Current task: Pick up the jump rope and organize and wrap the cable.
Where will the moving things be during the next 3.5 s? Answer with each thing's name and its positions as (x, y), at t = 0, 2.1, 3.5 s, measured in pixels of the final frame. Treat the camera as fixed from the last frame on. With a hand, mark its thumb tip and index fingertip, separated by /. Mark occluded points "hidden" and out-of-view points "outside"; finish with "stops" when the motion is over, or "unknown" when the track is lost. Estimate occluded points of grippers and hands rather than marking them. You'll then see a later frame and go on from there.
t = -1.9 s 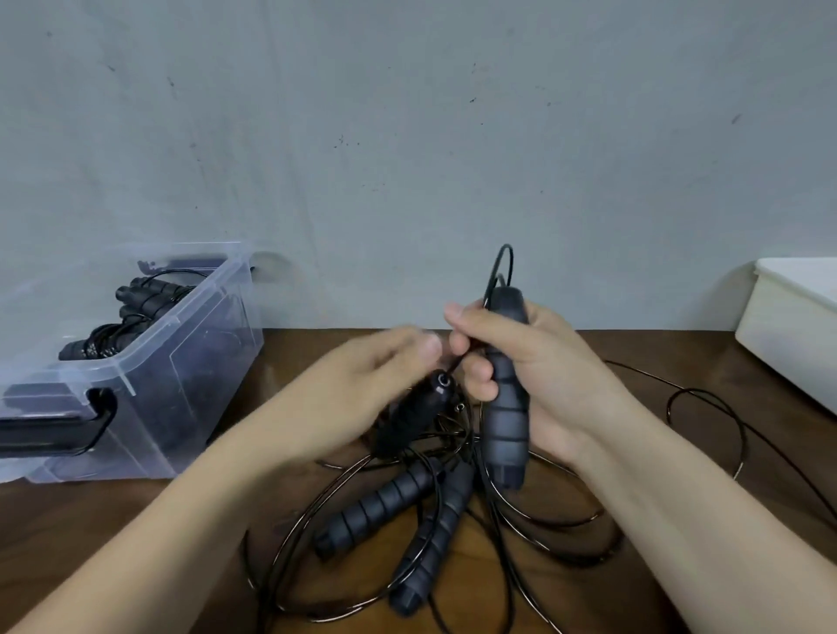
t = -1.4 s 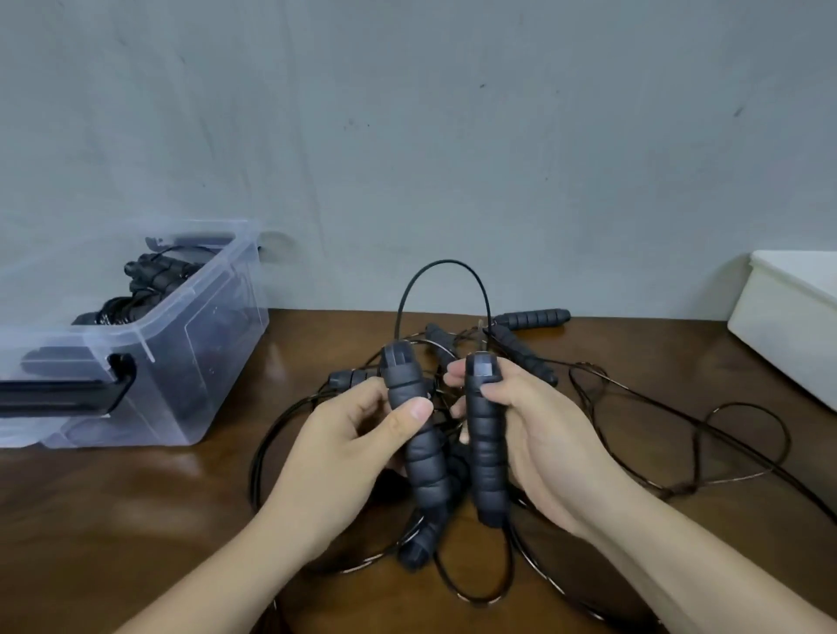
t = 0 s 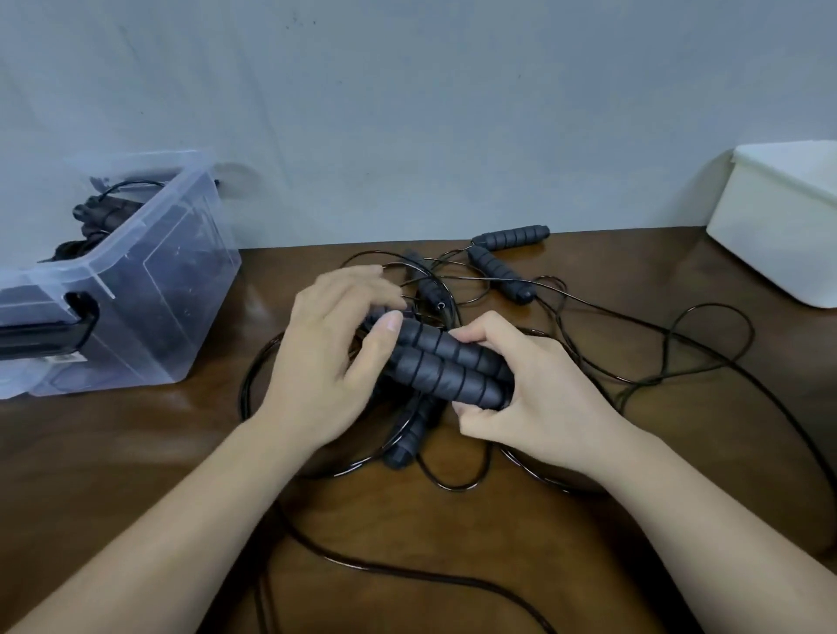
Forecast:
black jump rope: (438, 363) (493, 285) (472, 268)
left hand: (388, 310)/(397, 305) (483, 319)/(484, 350) (442, 125)/(405, 231)
right hand: (460, 410)/(456, 348) (518, 322)/(504, 276) (486, 312)/(467, 264)

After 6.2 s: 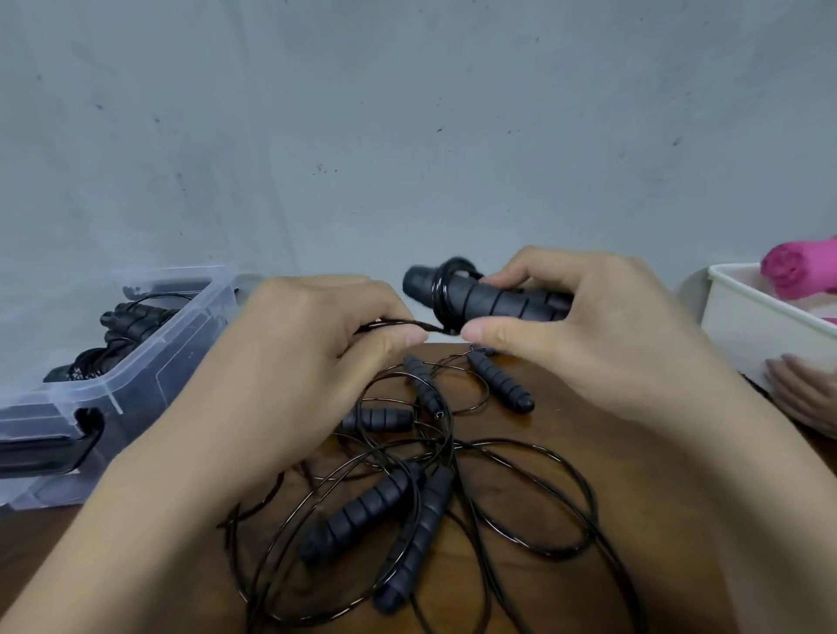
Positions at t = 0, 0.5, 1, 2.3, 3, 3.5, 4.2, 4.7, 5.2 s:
black jump rope: (487, 301) (464, 417) (448, 297) (481, 338) (386, 427) (506, 239) (391, 428) (457, 273) (467, 303)
right hand: (468, 328)/(487, 302) (510, 434)/(510, 422) (541, 311)/(476, 320) (468, 371)/(488, 332) (435, 454)/(423, 408) (509, 254)/(526, 260) (422, 347)/(442, 407) (541, 212)/(514, 286) (513, 257)/(531, 306)

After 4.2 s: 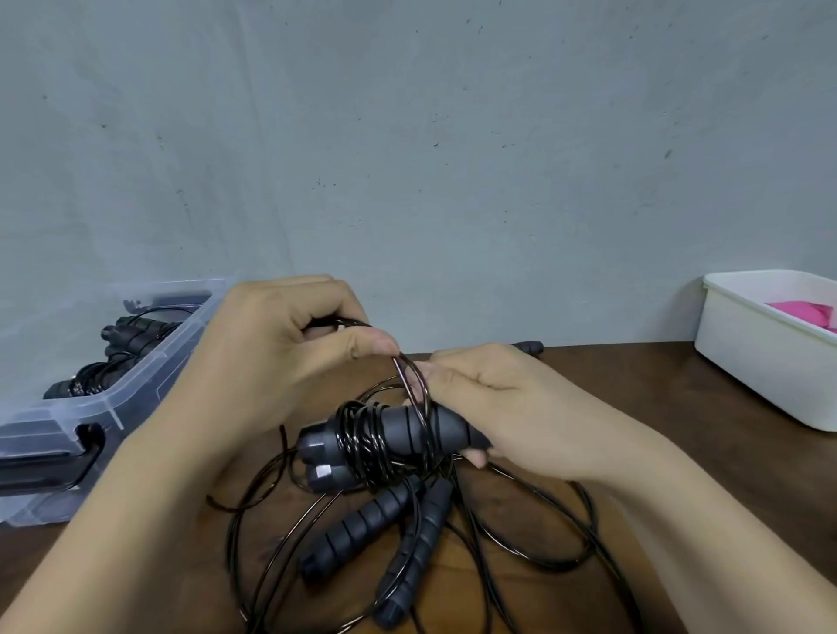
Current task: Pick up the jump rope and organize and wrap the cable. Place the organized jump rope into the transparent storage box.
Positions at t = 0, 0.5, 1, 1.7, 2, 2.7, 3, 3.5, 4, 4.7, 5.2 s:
black jump rope: (390, 442) (453, 289) (463, 317) (401, 366) (443, 289) (358, 323) (232, 323) (56, 312) (135, 274) (165, 311) (149, 311)
left hand: (393, 336)/(367, 347) (428, 338)/(412, 397) (494, 390)/(451, 403) (394, 347)/(405, 375) (437, 336)/(436, 386) (394, 322)/(412, 341) (267, 338)/(237, 306) (49, 351)/(34, 298) (113, 294)/(104, 260) (131, 321)/(150, 314) (98, 321)/(142, 296)
right hand: (420, 361)/(440, 420) (534, 231)/(508, 301) (508, 271)/(527, 319) (466, 287)/(482, 355) (528, 245)/(515, 301) (416, 359)/(419, 355) (299, 453)/(297, 402) (277, 486)/(278, 453) (275, 491)/(277, 449) (279, 492)/(278, 459) (282, 495)/(284, 472)

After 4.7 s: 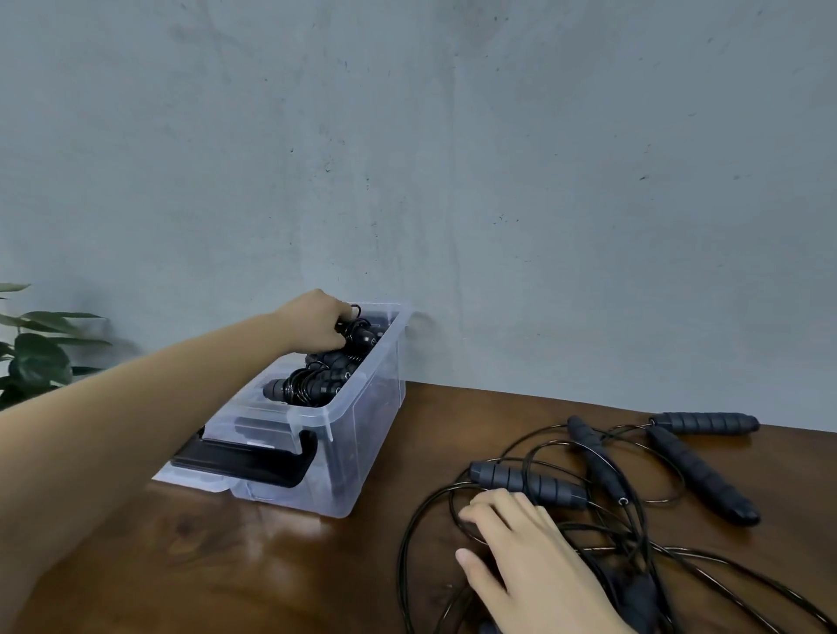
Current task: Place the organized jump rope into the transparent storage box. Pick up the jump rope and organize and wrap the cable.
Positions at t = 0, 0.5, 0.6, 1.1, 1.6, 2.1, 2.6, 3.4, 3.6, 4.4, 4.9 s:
black jump rope: (702, 451) (702, 451) (702, 451) (702, 451) (703, 457) (681, 434) (688, 434) (786, 455) outside outside outside
tangle of black jump ropes: (575, 529) (575, 529) (575, 529) (575, 529) (575, 529) (575, 529) (575, 529) (606, 592) (571, 551) (590, 574) (590, 574)
left hand: (329, 336)/(341, 331) (309, 334)/(338, 315) (307, 329)/(334, 308) (404, 352)/(433, 334) (613, 542)/(616, 533) (635, 557)/(615, 564) (626, 549)/(612, 555) outside/(696, 585) (638, 565)/(615, 539) (672, 472)/(671, 492) outside/(821, 615)
right hand: (459, 539)/(454, 500) (462, 543)/(457, 515) (463, 542)/(455, 513) (520, 473)/(508, 464) (740, 511)/(734, 489) (685, 463)/(707, 440) (700, 461)/(707, 421) (790, 484)/(822, 493) outside outside (827, 563)/outside

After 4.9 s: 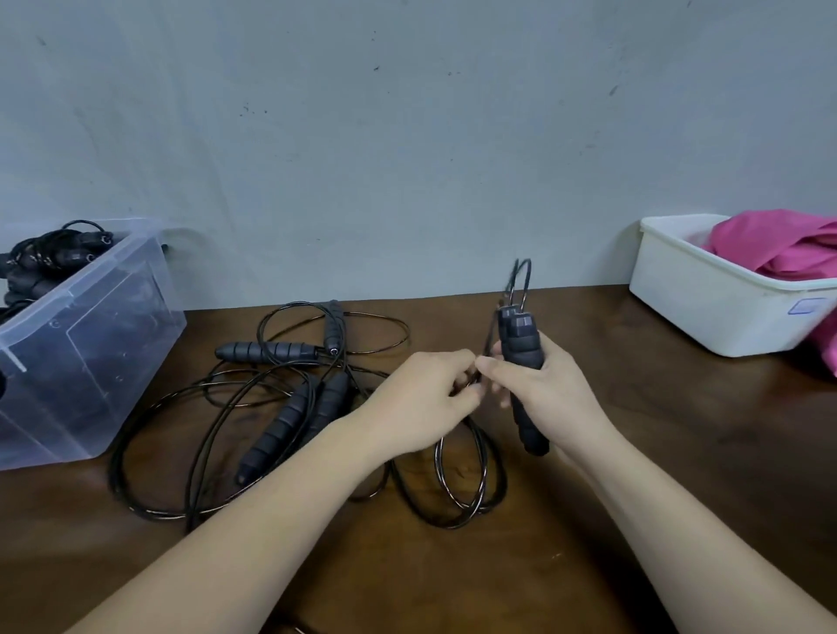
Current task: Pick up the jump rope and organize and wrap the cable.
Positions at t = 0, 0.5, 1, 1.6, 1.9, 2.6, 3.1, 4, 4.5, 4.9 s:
black jump rope: (523, 363) (587, 351) (495, 393) (564, 363) (507, 387) (561, 367) (503, 389) (504, 382) (554, 366) (541, 366)
tangle of black jump ropes: (294, 405) (294, 405) (294, 405) (294, 405) (294, 405) (289, 404) (316, 419) (314, 407) (317, 408) (304, 402)
left hand: (484, 382)/(477, 393) (461, 430)/(449, 439) (468, 324)/(449, 350) (455, 386)/(449, 394) (462, 395)/(457, 396) (412, 362)/(390, 379) (465, 402)/(442, 409) (444, 354)/(437, 361) (411, 385)/(412, 396) (400, 351)/(403, 356)
right hand: (480, 359)/(495, 358) (552, 334)/(561, 328) (456, 394)/(464, 387) (531, 339)/(530, 335) (466, 373)/(469, 364) (530, 335)/(527, 337) (465, 378)/(473, 364) (462, 364)/(470, 355) (514, 347)/(529, 340) (504, 333)/(502, 339)

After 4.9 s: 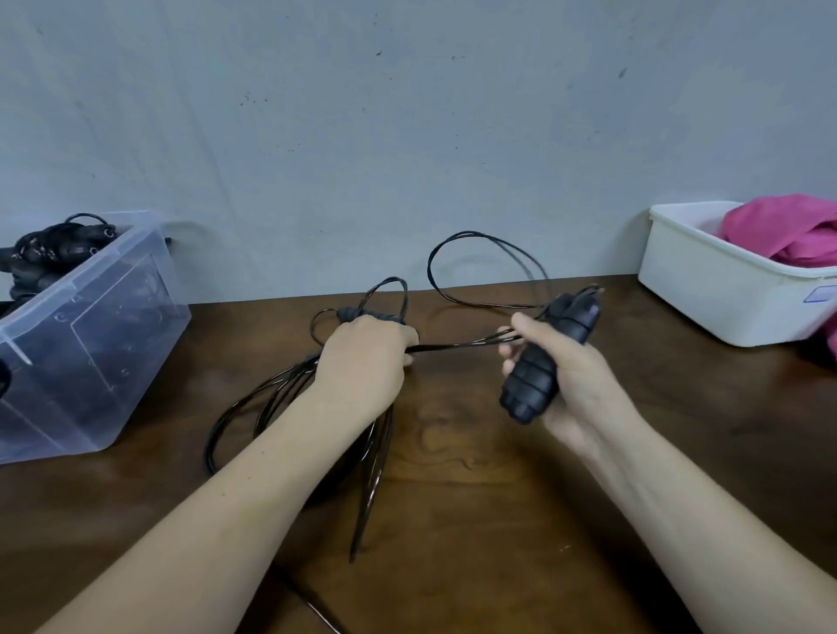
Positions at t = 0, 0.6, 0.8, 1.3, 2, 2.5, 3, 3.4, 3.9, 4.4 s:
black jump rope: (549, 356) (493, 389) (535, 362) (491, 395) (499, 382) (538, 358) (587, 341) (541, 362) (488, 392) (523, 374)
left hand: (405, 342)/(408, 347) (433, 345)/(425, 345) (409, 320)/(392, 346) (433, 366)/(435, 363) (446, 386)/(446, 366) (412, 377)/(411, 364) (384, 359)/(377, 367) (401, 325)/(383, 349) (419, 374)/(422, 373) (434, 381)/(416, 379)
right hand: (511, 323)/(509, 329) (446, 378)/(461, 363) (496, 339)/(511, 338) (451, 376)/(456, 371) (463, 377)/(471, 360) (497, 350)/(513, 335) (549, 311)/(562, 316) (528, 304)/(517, 333) (448, 371)/(455, 373) (484, 361)/(499, 362)

